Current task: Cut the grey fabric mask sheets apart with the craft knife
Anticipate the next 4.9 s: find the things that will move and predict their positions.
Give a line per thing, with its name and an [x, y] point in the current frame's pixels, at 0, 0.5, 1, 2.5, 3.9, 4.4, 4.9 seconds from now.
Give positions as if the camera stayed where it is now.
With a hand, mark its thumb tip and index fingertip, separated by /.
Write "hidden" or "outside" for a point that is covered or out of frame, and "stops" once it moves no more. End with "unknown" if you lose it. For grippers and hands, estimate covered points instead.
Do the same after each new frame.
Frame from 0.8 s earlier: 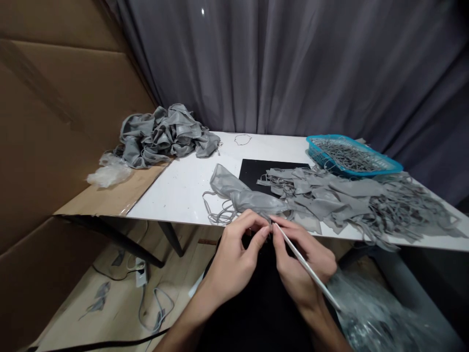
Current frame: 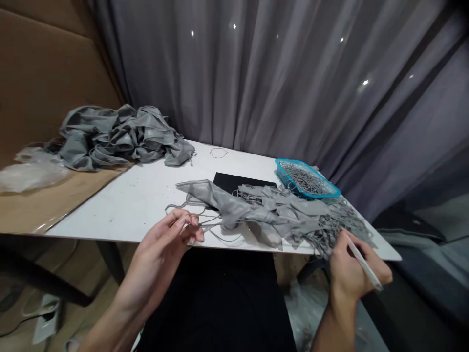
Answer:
white craft knife: [363, 262] [356, 232] [233, 242] [300, 268] hidden hidden [265, 236]
grey ribbed fabric mask sheet with straps: [227, 205] [178, 212] [186, 223] [229, 249] hidden hidden [237, 216]
left hand: [187, 216]/[191, 222] [134, 205]/[133, 205] [189, 202]/[194, 212] [169, 159]/[173, 165] [325, 126]/[307, 131] [328, 165]/[320, 162] [326, 148]/[314, 145]
right hand: [345, 229]/[344, 228] [333, 207]/[330, 206] [200, 243]/[201, 250] [281, 252]/[281, 266] unknown

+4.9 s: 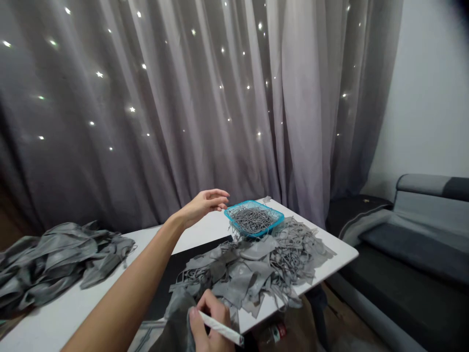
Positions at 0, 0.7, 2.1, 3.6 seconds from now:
white craft knife: [218, 328] [234, 312] [219, 262] [282, 268]
grey ribbed fabric mask sheet with straps: [172, 323] outside [140, 274] [137, 344]
left hand: [230, 200]/[228, 198] [192, 336]/[189, 306] [91, 252]/[113, 231] outside
right hand: [196, 307]/[195, 319] [205, 297]/[211, 316] [190, 256]/[206, 260] [256, 275]/[267, 274]

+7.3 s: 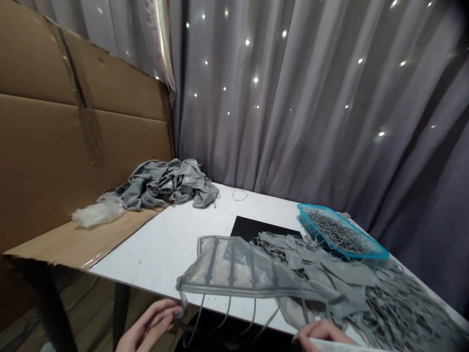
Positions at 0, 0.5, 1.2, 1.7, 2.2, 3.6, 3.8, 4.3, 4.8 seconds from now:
white craft knife: hidden [240, 280] [224, 281] [225, 276] [222, 301] [223, 311] [220, 317] [219, 309] [212, 333]
grey ribbed fabric mask sheet with straps: hidden hidden [243, 265] [243, 268] [240, 273] [232, 280] stops

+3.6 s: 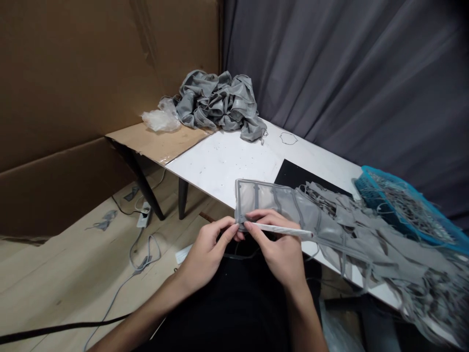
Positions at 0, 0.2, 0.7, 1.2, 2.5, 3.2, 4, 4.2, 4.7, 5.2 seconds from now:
white craft knife: [278, 230] [275, 233] [276, 228] [268, 241] [286, 221] [289, 223] [286, 227] [290, 231] [288, 231] [286, 233]
left hand: [241, 224]/[242, 240] [239, 224]/[240, 240] [243, 221]/[242, 242] [243, 220]/[237, 242] [247, 217]/[253, 223] [249, 219]/[257, 218] [248, 219]/[254, 225] [249, 219]/[254, 226] [249, 218]/[254, 224] [250, 220]/[254, 233]
right hand: [247, 221]/[246, 232] [245, 222]/[243, 235] [246, 220]/[243, 231] [247, 220]/[238, 235] [252, 212]/[253, 223] [254, 210]/[255, 225] [253, 211]/[250, 226] [255, 212]/[250, 227] stops

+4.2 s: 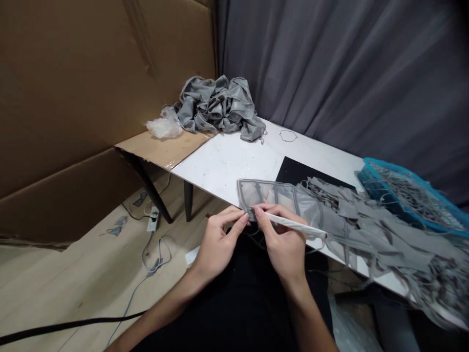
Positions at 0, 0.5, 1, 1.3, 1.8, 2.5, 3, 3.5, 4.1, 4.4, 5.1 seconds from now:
white craft knife: [291, 224] [290, 224] [288, 226] [281, 233] [317, 198] [288, 213] [286, 218] [285, 226] [295, 220] [289, 216] [284, 216]
right hand: [257, 208]/[253, 223] [256, 209]/[252, 223] [256, 210]/[253, 225] [256, 212]/[248, 226] [297, 185]/[293, 197] [253, 210]/[255, 213] [252, 212]/[254, 219] [251, 213]/[251, 219] [260, 206]/[262, 216] [255, 211]/[258, 218] [250, 210]/[252, 214]

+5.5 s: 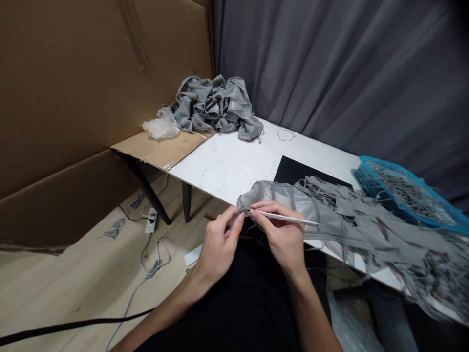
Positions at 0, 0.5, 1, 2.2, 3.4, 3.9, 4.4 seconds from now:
white craft knife: [284, 217] [285, 216] [280, 215] [283, 216] [312, 219] [345, 160] [460, 149]
grey ribbed fabric mask sheet with straps: [293, 201] [293, 202] [293, 202] [293, 203] [282, 204] [295, 211] [294, 213]
left hand: [246, 216]/[251, 215] [244, 217]/[251, 218] [244, 219]/[253, 217] [247, 214]/[251, 215] [248, 218]/[245, 231] [239, 212]/[232, 226] [236, 213]/[229, 226]
right hand: [251, 210]/[252, 213] [252, 210]/[253, 215] [251, 210]/[251, 216] [251, 211]/[254, 220] [291, 195]/[286, 207] [345, 164]/[332, 159] [410, 151]/[407, 154]

